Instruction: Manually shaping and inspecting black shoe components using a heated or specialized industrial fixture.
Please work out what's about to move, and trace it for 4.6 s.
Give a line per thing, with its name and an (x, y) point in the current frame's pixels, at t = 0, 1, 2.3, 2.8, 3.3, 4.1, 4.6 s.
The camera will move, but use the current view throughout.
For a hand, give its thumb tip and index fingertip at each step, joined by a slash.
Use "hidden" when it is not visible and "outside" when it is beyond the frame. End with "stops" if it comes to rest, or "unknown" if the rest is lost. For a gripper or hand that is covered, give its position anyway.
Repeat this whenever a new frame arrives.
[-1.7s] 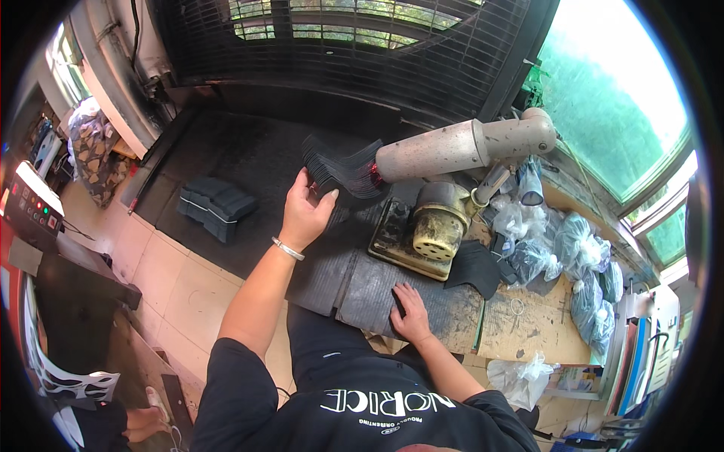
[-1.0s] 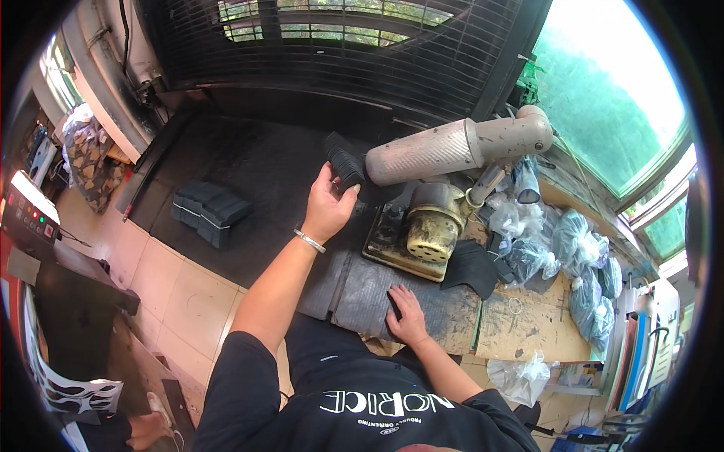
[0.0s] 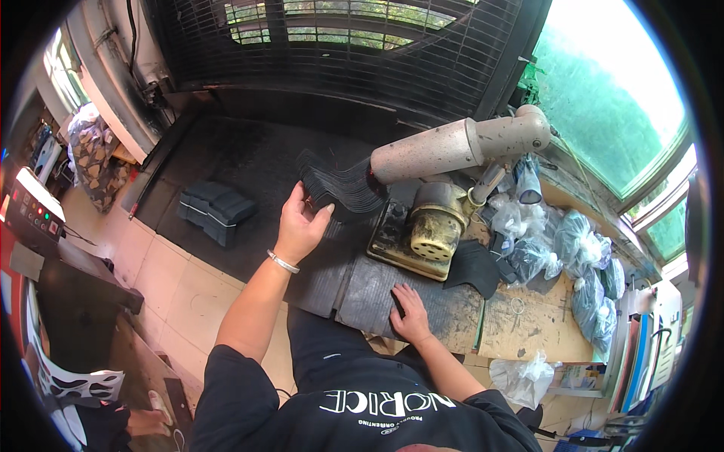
stack of curved black shoe pieces: (342, 189) (355, 184) (368, 184) (350, 191) (339, 199) (339, 181) (353, 146)
left hand: (331, 209)/(325, 181) (351, 202)/(346, 172) (362, 203)/(360, 175) (342, 212)/(339, 182) (322, 222)/(318, 192) (326, 200)/(319, 181) (351, 167)/(343, 152)

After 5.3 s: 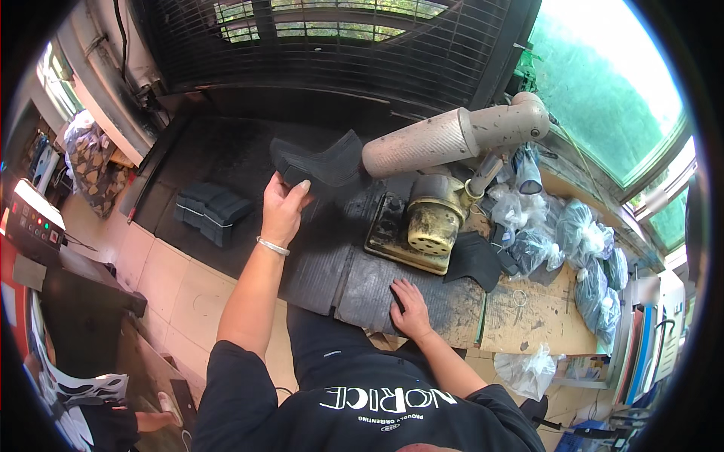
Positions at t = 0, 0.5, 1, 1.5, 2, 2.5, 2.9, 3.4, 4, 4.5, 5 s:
stack of curved black shoe pieces: (318, 163) (366, 267) (357, 291) (348, 288) (289, 257) (298, 258) stops
stack of black shoe pieces: (474, 260) (474, 260) (474, 260) (474, 260) (469, 256) (469, 261) (474, 297) (469, 291) (455, 288) (453, 298) (452, 298)
left hand: (304, 182)/(301, 169) (342, 279)/(345, 250) (356, 308)/(358, 276) (329, 270)/(319, 253) (283, 246)/(274, 222) (405, 318)/(406, 284) (448, 309)/(463, 282) (438, 303)/(441, 277) (421, 298)/(425, 267) (413, 310)/(417, 274) (408, 311)/(416, 280)
right hand: (396, 306)/(395, 286) (387, 293)/(397, 250) (378, 308)/(380, 278) (375, 307)/(380, 277) (469, 278)/(483, 239) (467, 281)/(479, 243) (465, 313)/(476, 283) (448, 308)/(448, 286) (431, 302)/(429, 280) (426, 309)/(426, 305) (420, 308)/(419, 307)

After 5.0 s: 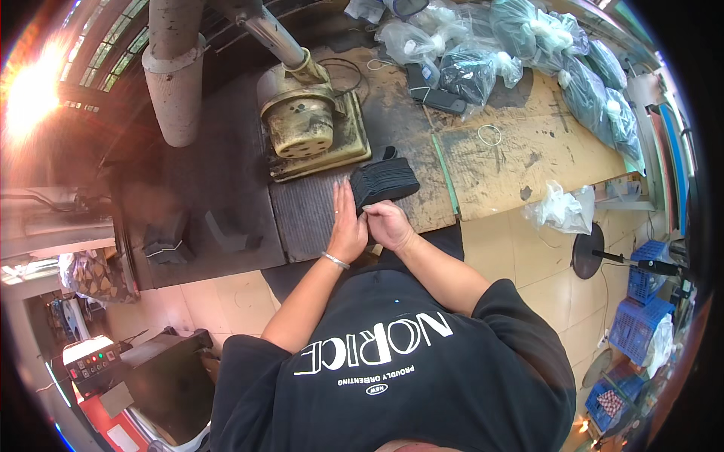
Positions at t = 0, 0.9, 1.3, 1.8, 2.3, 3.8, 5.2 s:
stack of black shoe pieces: (384, 183) (377, 186) (385, 192) (377, 197) (376, 181) (378, 179) (369, 178)
left hand: (361, 216)/(345, 181) (363, 216)/(346, 182) (364, 219)/(362, 197) (362, 215)/(358, 193) (361, 204)/(353, 174) (354, 215)/(342, 177) (357, 204)/(339, 176)
right hand: (370, 205)/(367, 206) (394, 209)/(390, 195) (410, 159)/(401, 143) (391, 198)/(381, 181) (402, 205)/(392, 179) (368, 177)/(361, 174) (366, 196)/(367, 194)

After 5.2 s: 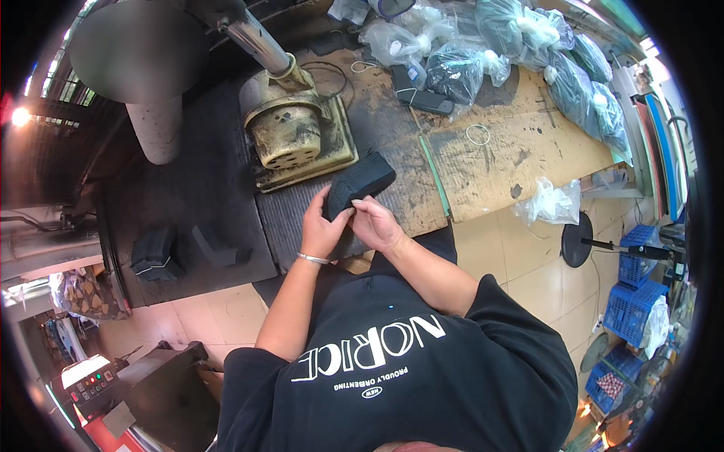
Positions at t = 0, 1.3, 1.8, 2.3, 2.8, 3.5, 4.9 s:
stack of black shoe pieces: (359, 184) (266, 206) (173, 142) (171, 131) (165, 142) (155, 160) (169, 143)
left hand: (348, 211)/(327, 183) (262, 247)/(240, 221) (193, 170)/(169, 153) (193, 156)/(168, 138) (188, 171)/(162, 154) (177, 195)/(153, 178) (191, 171)/(165, 149)
right hand: (356, 203)/(357, 201) (351, 195)/(343, 177) (353, 210)/(345, 199) stops

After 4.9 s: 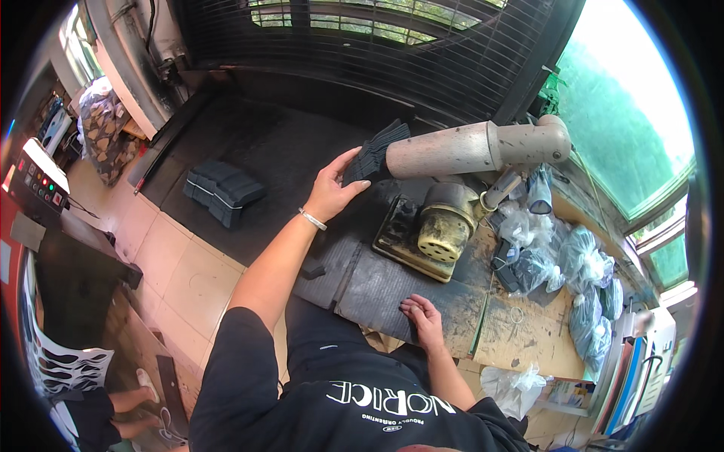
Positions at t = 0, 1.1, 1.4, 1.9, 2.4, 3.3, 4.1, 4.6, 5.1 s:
stack of black shoe pieces: (373, 153) (368, 157) (359, 162) (354, 170) (368, 163) (373, 168) (358, 179) (367, 178) (378, 177)
left hand: (368, 187)/(363, 150) (360, 194)/(353, 157) (348, 199)/(340, 162) (337, 208)/(327, 169) (360, 195)/(354, 159) (365, 198)/(361, 162) (336, 213)/(329, 177) (353, 206)/(349, 169) (374, 195)/(374, 161)

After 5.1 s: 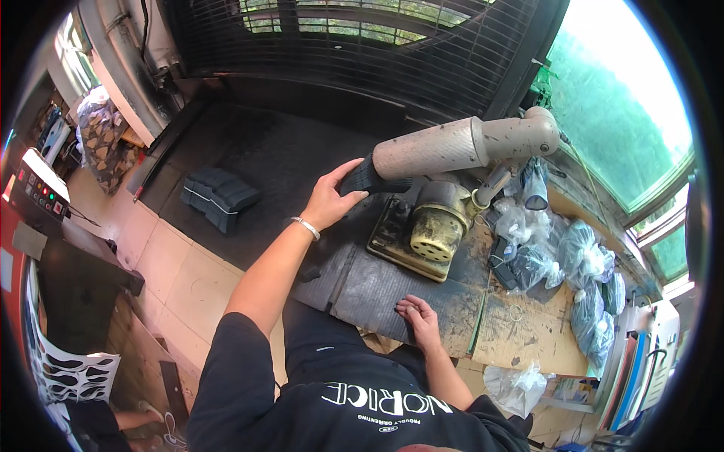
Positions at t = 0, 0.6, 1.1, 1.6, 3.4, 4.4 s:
stack of black shoe pieces: (368, 179) (362, 185) (351, 190) (350, 192) (352, 194) (351, 233)
left hand: (364, 196)/(363, 162) (350, 209)/(346, 173) (332, 221)/(326, 184) (333, 220)/(330, 183) (337, 217)/(337, 181) (315, 264)/(315, 221)

